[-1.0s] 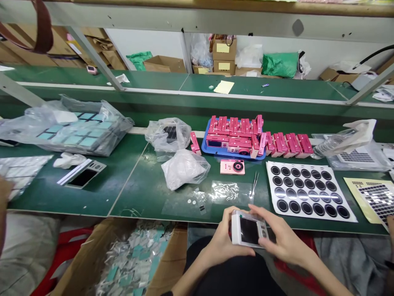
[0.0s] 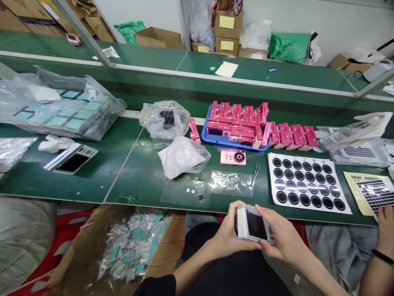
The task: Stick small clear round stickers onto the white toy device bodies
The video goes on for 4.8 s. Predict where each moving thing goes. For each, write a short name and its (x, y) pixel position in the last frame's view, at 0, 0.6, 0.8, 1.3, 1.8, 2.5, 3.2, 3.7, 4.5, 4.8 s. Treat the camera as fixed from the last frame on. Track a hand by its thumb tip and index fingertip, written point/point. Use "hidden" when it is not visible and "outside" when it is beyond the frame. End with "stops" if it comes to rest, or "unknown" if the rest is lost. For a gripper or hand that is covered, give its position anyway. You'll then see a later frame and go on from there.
white toy camera: (254, 224) (245, 214) (246, 218) (244, 216) (246, 224) (237, 213) (237, 213) (228, 231) (203, 229) (204, 229)
left hand: (262, 254)/(247, 208) (250, 238)/(233, 197) (249, 243)/(232, 199) (246, 246)/(229, 197) (245, 251)/(230, 201) (238, 242)/(223, 195) (239, 240)/(223, 195) (223, 259)/(215, 208) (204, 238)/(200, 201) (205, 237)/(200, 201)
right hand: (262, 237)/(256, 206) (249, 228)/(242, 197) (260, 205)/(248, 183) (246, 230)/(240, 196) (261, 198)/(246, 179) (237, 228)/(230, 191) (237, 229)/(229, 192) (241, 185)/(232, 181) (199, 195)/(200, 197) (201, 197)/(201, 200)

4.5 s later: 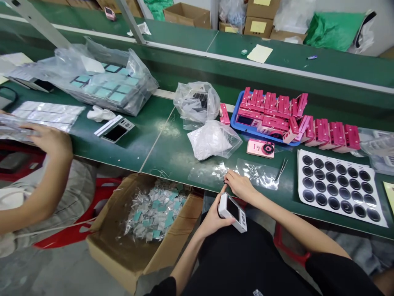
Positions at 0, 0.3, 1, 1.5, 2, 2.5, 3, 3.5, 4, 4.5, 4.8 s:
white toy camera: (233, 211) (233, 211) (232, 201) (245, 208) (247, 211) (251, 212) (252, 215) (255, 220) (265, 232) (271, 235) (271, 234)
left hand: (236, 219)/(227, 185) (237, 218)/(228, 186) (235, 216)/(225, 186) (246, 229)/(237, 189) (250, 234)/(239, 191) (251, 236)/(240, 191) (254, 241)/(243, 193) (259, 248)/(247, 197) (268, 264)/(262, 205) (275, 273)/(267, 208) (274, 271)/(266, 207)
right hand: (226, 180)/(225, 182) (227, 182)/(226, 185) (247, 188)/(250, 193) (261, 199)/(263, 204) (262, 200)/(263, 205) (267, 205)/(269, 204) (272, 208)/(274, 209) (272, 212)/(274, 213) (279, 211)/(279, 212) (281, 212)/(283, 213) (284, 213)/(288, 216)

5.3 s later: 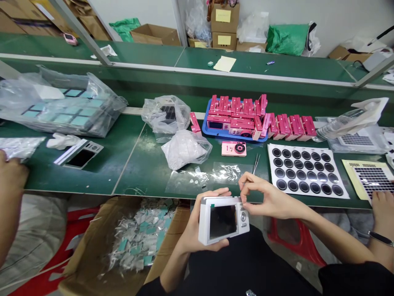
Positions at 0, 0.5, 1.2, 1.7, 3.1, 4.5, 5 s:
white toy camera: (224, 220) (223, 218) (224, 217) (223, 206) (199, 202) (223, 224) (225, 224)
left hand: (228, 248)/(217, 196) (227, 247)/(214, 195) (231, 242)/(210, 196) (224, 224)/(208, 185) (192, 203)/(204, 192) (226, 211)/(229, 207) (3, 163)/(1, 180)
right hand: (244, 206)/(245, 205) (244, 203)/(242, 203) (236, 192)/(230, 189) (239, 186)/(230, 187) (175, 142)/(179, 147) (230, 209)/(221, 215) unknown

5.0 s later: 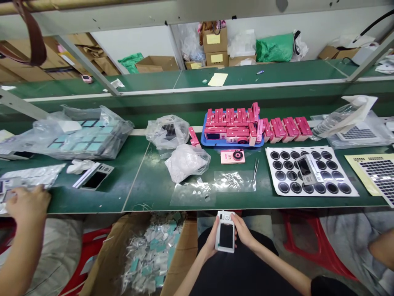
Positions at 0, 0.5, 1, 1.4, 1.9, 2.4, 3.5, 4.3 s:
white toy camera: (225, 232) (223, 234) (235, 213) (234, 209) (235, 212) (231, 199) (226, 194) (147, 205)

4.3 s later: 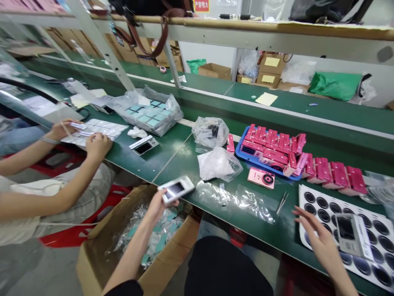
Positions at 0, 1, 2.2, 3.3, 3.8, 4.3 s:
white toy camera: (177, 189) (154, 147) stops
white toy camera: (352, 235) hidden (252, 214) (250, 212) (250, 216) (246, 208)
left hand: (173, 185)/(177, 187) (222, 199)/(223, 193) (253, 242)/(250, 203) (253, 240)/(245, 200) (245, 229)/(241, 196) (242, 219)/(236, 192)

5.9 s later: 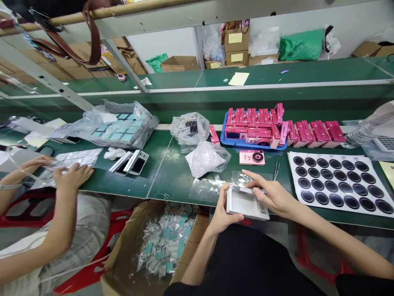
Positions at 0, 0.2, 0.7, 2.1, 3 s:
white toy camera: (247, 202) (249, 223) (229, 220) (230, 203) (240, 206)
left hand: (243, 217)/(232, 186) (245, 243)/(239, 204) (230, 228)/(223, 204) (231, 231)/(221, 184) (236, 226)/(223, 189)
right hand: (253, 189)/(241, 172) (250, 183)/(241, 175) (225, 194)/(224, 195) (242, 186)/(242, 188) (256, 192)/(252, 193)

